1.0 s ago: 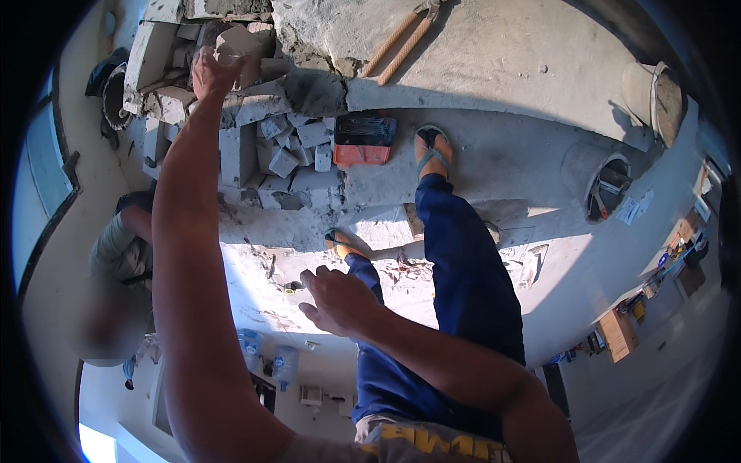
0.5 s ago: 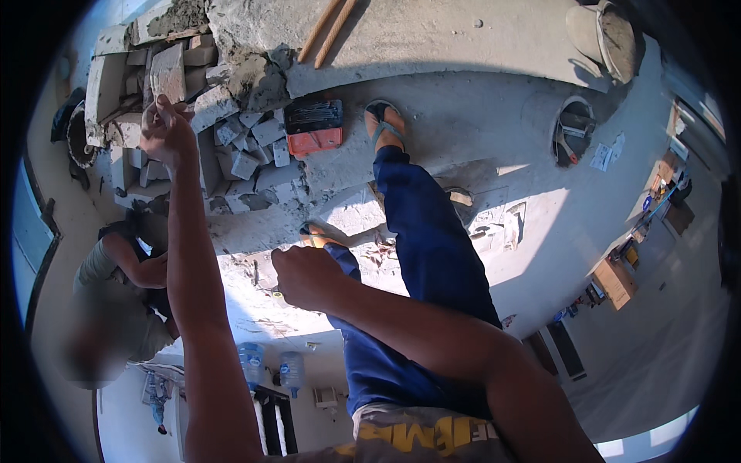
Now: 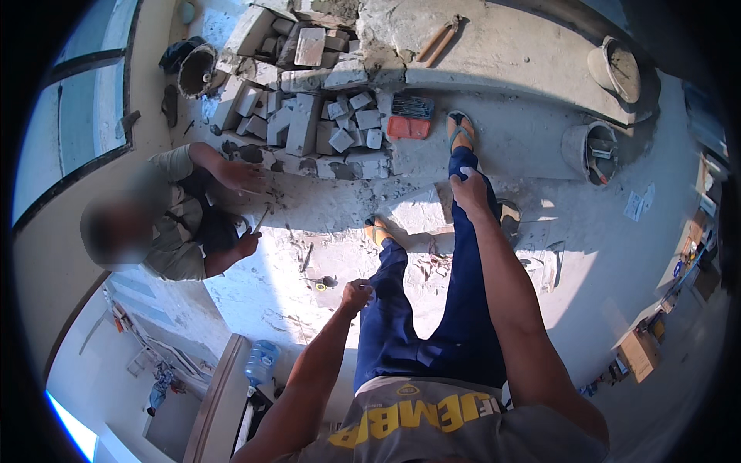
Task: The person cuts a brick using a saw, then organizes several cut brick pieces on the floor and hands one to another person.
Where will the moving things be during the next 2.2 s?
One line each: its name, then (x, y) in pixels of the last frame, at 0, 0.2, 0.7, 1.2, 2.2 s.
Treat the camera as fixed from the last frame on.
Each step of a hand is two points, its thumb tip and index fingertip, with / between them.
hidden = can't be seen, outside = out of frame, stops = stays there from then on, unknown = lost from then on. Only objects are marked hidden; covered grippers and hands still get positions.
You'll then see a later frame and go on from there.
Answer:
left hand: (369, 288)/(366, 281) (319, 302)/(320, 299) (317, 293)/(319, 285) (307, 326)/(309, 323) (456, 421)/(466, 413)
right hand: (450, 175)/(461, 165) (355, 214)/(349, 174) (292, 201)/(286, 168) (507, 364)/(506, 365) (467, 390)/(476, 374)

